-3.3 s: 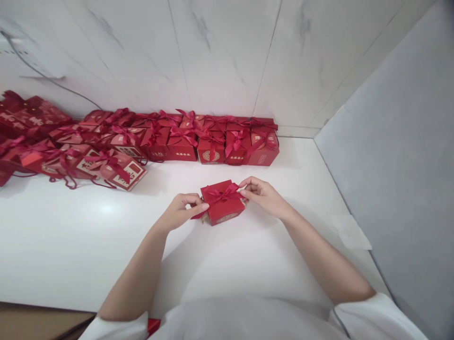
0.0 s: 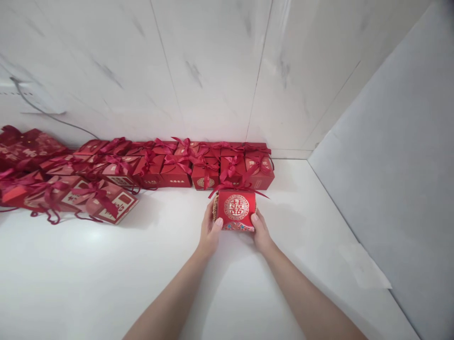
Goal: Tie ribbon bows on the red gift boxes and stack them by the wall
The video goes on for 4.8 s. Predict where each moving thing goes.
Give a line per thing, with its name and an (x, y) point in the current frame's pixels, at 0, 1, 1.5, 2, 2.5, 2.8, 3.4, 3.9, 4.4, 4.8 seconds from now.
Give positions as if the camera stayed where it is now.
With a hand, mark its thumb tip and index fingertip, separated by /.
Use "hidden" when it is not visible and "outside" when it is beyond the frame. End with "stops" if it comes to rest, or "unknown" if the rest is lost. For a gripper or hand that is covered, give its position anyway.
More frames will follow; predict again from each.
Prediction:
red gift box with gold rope handles: (236, 210) (237, 208) (232, 205) (232, 212) (232, 212) (231, 212) (250, 200) (230, 209) (216, 203) (209, 203)
left hand: (221, 217)/(219, 197) (222, 216)/(221, 198) (234, 226)/(210, 198) (212, 212)/(217, 198) (212, 213)/(216, 199) (211, 213)/(214, 198) (211, 217)/(212, 202) (211, 207)/(222, 200) (208, 206)/(225, 204) (207, 206)/(223, 200)
right hand: (251, 213)/(244, 199) (253, 211)/(246, 196) (258, 220)/(253, 198) (245, 219)/(247, 194) (248, 214)/(246, 194) (246, 214)/(243, 195) (276, 205)/(258, 195) (247, 223)/(255, 196) (233, 235)/(238, 206) (227, 239)/(231, 211)

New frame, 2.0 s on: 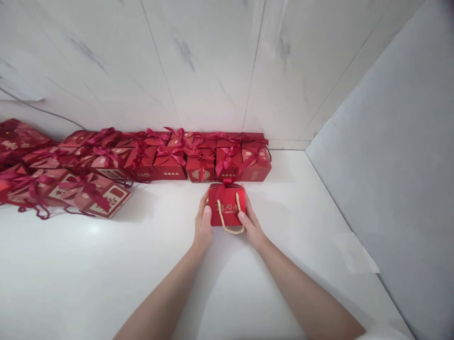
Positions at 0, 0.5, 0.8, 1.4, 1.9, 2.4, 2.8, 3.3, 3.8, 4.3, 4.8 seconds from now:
red gift box with gold rope handles: (226, 205) (227, 205) (226, 205) (245, 192) (225, 201) (210, 196) (202, 196) (201, 196) (202, 196) (219, 201) (242, 194)
left hand: (207, 205)/(211, 191) (206, 206)/(210, 192) (205, 206)/(209, 191) (205, 210)/(206, 195) (205, 201)/(217, 192) (203, 199)/(220, 196) (201, 199)/(218, 193) (200, 198)/(216, 193) (202, 198)/(221, 197) (217, 214)/(197, 194) (234, 227)/(224, 199)
right hand: (239, 211)/(242, 186) (243, 207)/(242, 187) (241, 206)/(238, 188) (271, 197)/(253, 187) (241, 216)/(250, 188) (227, 227)/(232, 198) (222, 232)/(225, 204) (219, 234)/(223, 206) (228, 227)/(231, 199) (236, 206)/(229, 195) (245, 201)/(240, 198)

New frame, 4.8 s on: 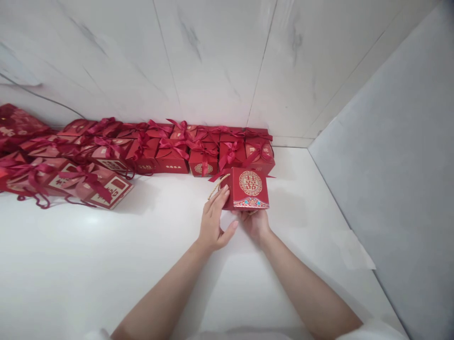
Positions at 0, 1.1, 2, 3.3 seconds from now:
red gift box with gold rope handles: (245, 189) (230, 193) (244, 207) (224, 204)
left hand: (237, 221)/(228, 193) (203, 191)/(231, 222) (236, 231)/(231, 193) (224, 229)/(234, 178)
right hand: (248, 196)/(242, 193) (252, 190)/(241, 187) (258, 193)/(241, 188) (251, 193)/(243, 198)

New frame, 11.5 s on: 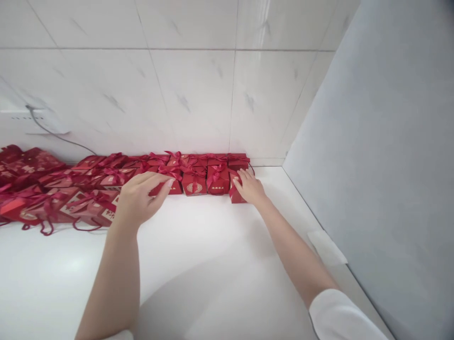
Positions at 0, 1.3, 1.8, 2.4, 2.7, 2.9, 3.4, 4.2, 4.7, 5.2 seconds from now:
red gift box with gold characters and ribbon bow: (239, 188) (227, 221) (222, 218) (225, 221) stops
left hand: (169, 184)/(172, 182) (213, 231)/(201, 237) (205, 230)/(209, 231) (210, 217)/(212, 215) (212, 219)/(208, 220) (213, 220)/(205, 224) (213, 220)/(207, 217) (213, 221)/(204, 224) (215, 218)/(203, 221) (223, 220)/(202, 219)
right hand: (235, 179)/(237, 171) (234, 205)/(236, 204) (221, 238)/(211, 218) (234, 238)/(226, 243) (236, 241)/(231, 251) (237, 242)/(232, 253) (242, 252)/(239, 258) (230, 243)/(219, 231) stops

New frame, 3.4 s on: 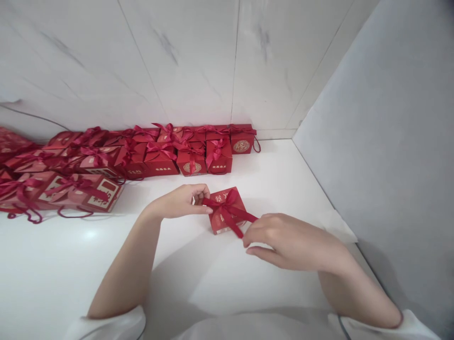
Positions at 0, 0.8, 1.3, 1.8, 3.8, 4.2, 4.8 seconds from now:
red gift box with gold characters and ribbon bow: (227, 210) (227, 211) (227, 211) (226, 211) (229, 219) stops
left hand: (214, 208)/(206, 204) (214, 209)/(203, 211) (216, 206)/(202, 208) (225, 206)/(201, 206) (217, 214)/(206, 220) (216, 214)/(206, 222) (216, 220)/(205, 221)
right hand: (250, 246)/(246, 252) (235, 233)/(221, 219) (235, 232)/(221, 218) (234, 232)/(222, 220) (235, 210)/(250, 218) (237, 211)/(251, 217) (238, 202)/(235, 204)

